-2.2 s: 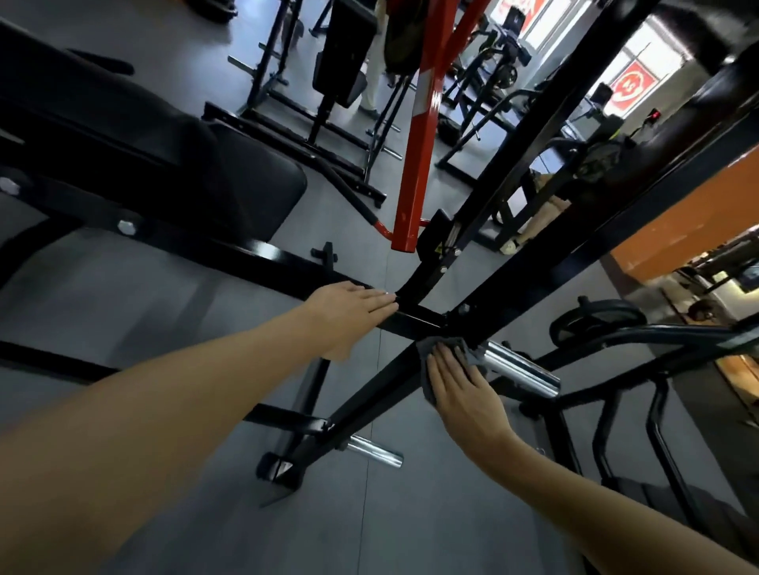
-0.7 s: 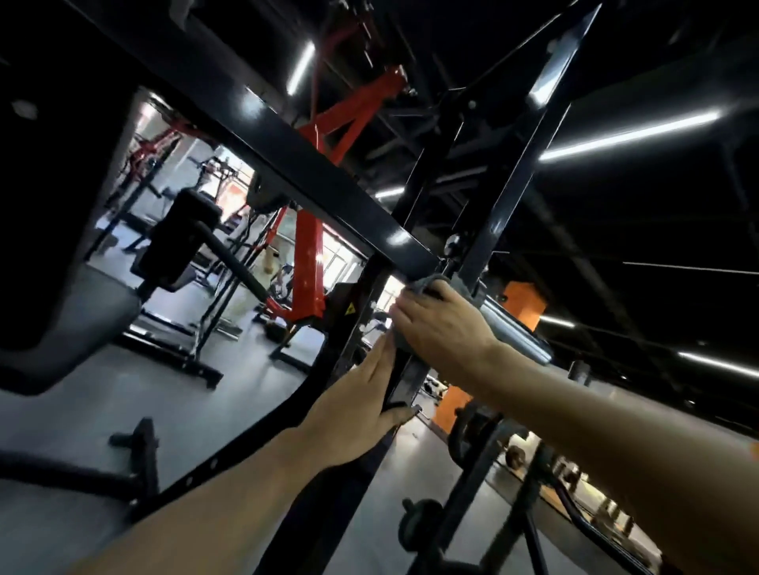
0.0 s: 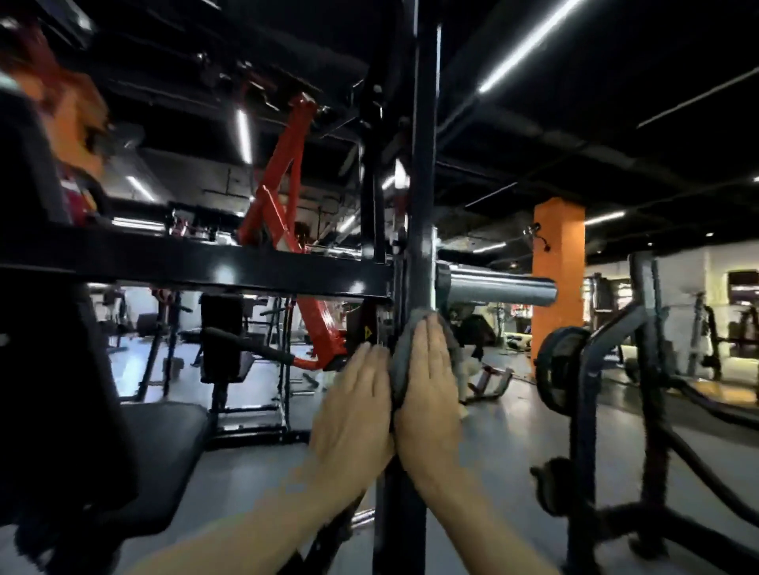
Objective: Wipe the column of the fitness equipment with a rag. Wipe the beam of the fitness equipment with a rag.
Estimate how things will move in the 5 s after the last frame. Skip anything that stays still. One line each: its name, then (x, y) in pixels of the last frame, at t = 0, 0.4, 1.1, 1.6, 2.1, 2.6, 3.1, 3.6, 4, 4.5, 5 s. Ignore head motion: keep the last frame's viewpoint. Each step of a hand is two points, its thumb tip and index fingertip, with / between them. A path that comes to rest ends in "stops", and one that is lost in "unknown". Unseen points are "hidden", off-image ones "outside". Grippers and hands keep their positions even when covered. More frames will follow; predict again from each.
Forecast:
gray rag: (415, 344) (452, 349) (445, 319) (432, 335) outside outside outside outside outside outside outside
left hand: (394, 427)/(384, 352) (439, 409)/(435, 270) (438, 406)/(435, 273) (440, 395)/(428, 280) outside/(426, 527) outside outside/(403, 573) outside/(404, 573) outside outside outside
right hand: (398, 378)/(419, 324) (458, 377)/(451, 353) (441, 338)/(448, 336) (438, 361)/(440, 306) outside outside outside outside outside outside outside

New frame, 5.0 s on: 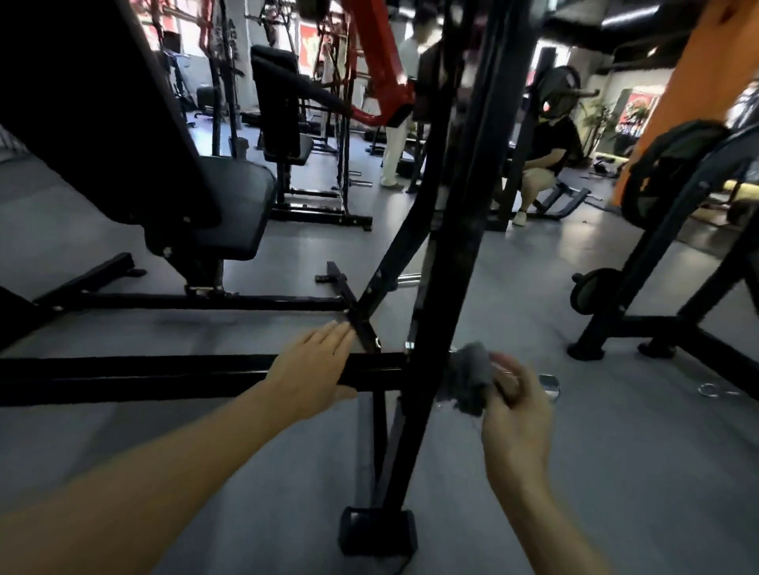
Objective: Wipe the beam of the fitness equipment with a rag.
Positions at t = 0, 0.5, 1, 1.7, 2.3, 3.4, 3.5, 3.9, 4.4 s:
gray rag: (467, 377) (406, 295) (392, 318) (428, 383) (399, 393) (450, 413) (447, 417) (444, 432) (442, 401)
left hand: (356, 388)/(352, 326) (329, 384)/(334, 348) (329, 375)/(333, 342) (354, 433)/(337, 392) (402, 478)/(384, 413) (407, 431)/(414, 404) (415, 426)/(433, 398) (432, 396)/(465, 354) (428, 408)/(445, 355)
right hand: (485, 378)/(488, 357) (405, 363)/(380, 322) (403, 377)/(366, 331) (470, 433)/(416, 402) (410, 431)/(372, 407) (409, 431)/(430, 399) (414, 428)/(443, 405) (432, 438)/(459, 424) (444, 406)/(441, 385)

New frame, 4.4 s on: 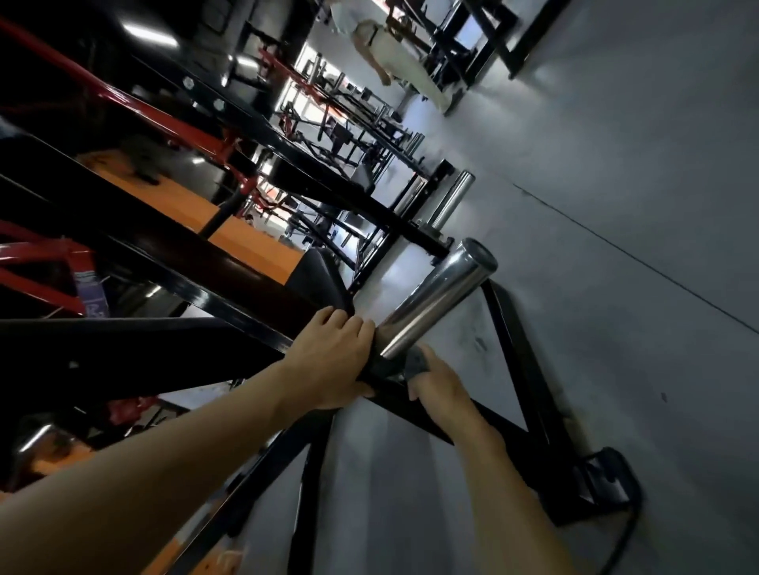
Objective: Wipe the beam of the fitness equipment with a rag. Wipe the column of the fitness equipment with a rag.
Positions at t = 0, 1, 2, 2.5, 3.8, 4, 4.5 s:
gray rag: (403, 365) (403, 385) outside (604, 462) (529, 476) (535, 486) (488, 530)
left hand: (380, 390)/(373, 321) (367, 365)/(363, 317) (456, 540)/(467, 494) (490, 462)/(521, 449) (535, 570)/(504, 503) (536, 572)/(504, 500) (500, 555)/(493, 521)
right hand: (405, 370)/(393, 351) (378, 399)/(428, 352) outside (600, 506)/(584, 445) (542, 497)/(529, 461) (545, 506)/(529, 469) (494, 535)/(478, 527)

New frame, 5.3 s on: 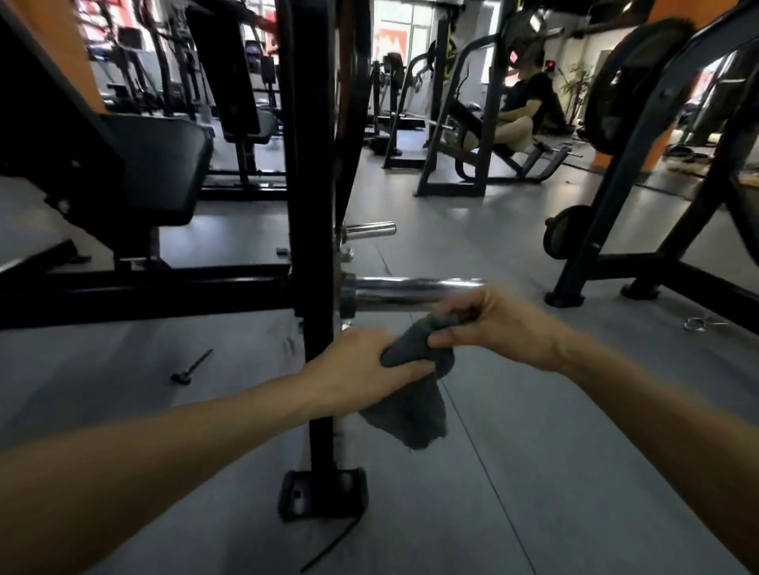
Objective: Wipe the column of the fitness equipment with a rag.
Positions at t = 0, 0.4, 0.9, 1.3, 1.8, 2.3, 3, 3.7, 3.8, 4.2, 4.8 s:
gray rag: (413, 382) (499, 208) (492, 173) (454, 147) (404, 164) (345, 241) (336, 255) (314, 355) (318, 367) (325, 430) (331, 392)
left hand: (429, 363)/(409, 374) (506, 203)/(499, 202) (494, 153)/(471, 156) (450, 127)/(435, 133) (400, 142)/(387, 141) (337, 220)/(330, 223) (323, 244)/(313, 250) (320, 359)/(324, 365) (337, 391)/(337, 398) (378, 446)/(347, 457) (360, 413)/(333, 406)
right hand: (433, 335)/(426, 329) (535, 172)/(519, 179) (505, 154)/(495, 148) (456, 132)/(450, 130) (405, 149)/(393, 148) (339, 227)/(327, 234) (324, 240)/(312, 248) (303, 343)/(299, 350) (311, 367)/(312, 369) (345, 436)/(319, 439) (352, 388)/(333, 395)

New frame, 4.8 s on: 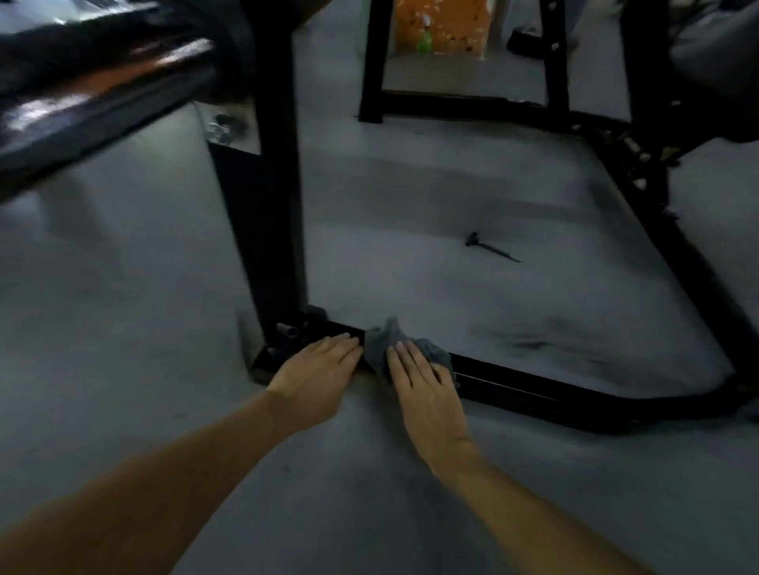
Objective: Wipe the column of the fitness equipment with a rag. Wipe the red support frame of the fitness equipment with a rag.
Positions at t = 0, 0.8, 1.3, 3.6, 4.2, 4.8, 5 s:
gray rag: (401, 352) (722, 399) (722, 399) outside hidden hidden hidden
left hand: (343, 373)/(363, 336) (602, 472)/(628, 407) (595, 472)/(624, 412) outside unknown
right hand: (409, 394)/(397, 357) (728, 436)/(745, 395) (718, 440)/(740, 405) outside unknown

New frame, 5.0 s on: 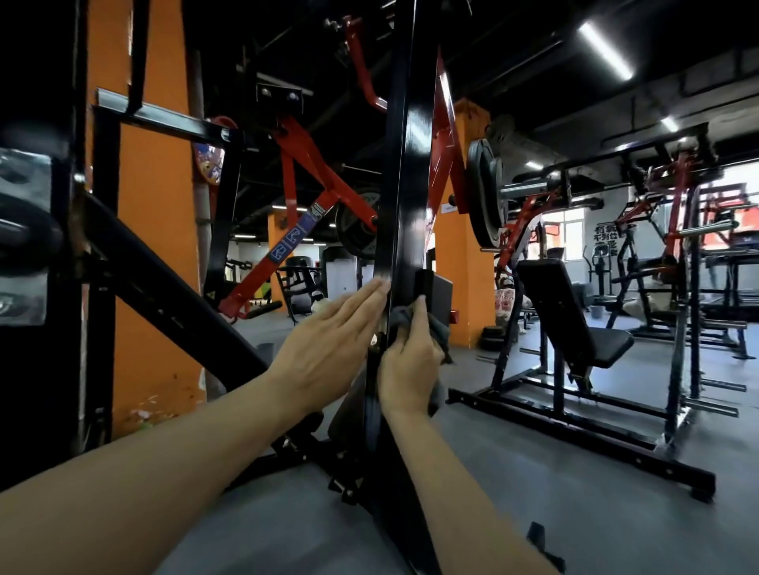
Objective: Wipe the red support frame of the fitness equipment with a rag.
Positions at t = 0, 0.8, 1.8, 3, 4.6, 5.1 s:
gray rag: (417, 330) (466, 332) (433, 257) (515, 60) hidden hidden
left hand: (355, 340)/(383, 290) (417, 277)/(429, 232) (423, 228)/(421, 178) (486, 63)/(474, 59) unknown
right hand: (405, 329)/(424, 295) (474, 316)/(483, 300) (434, 269)/(432, 252) (520, 42)/(520, 27) unknown

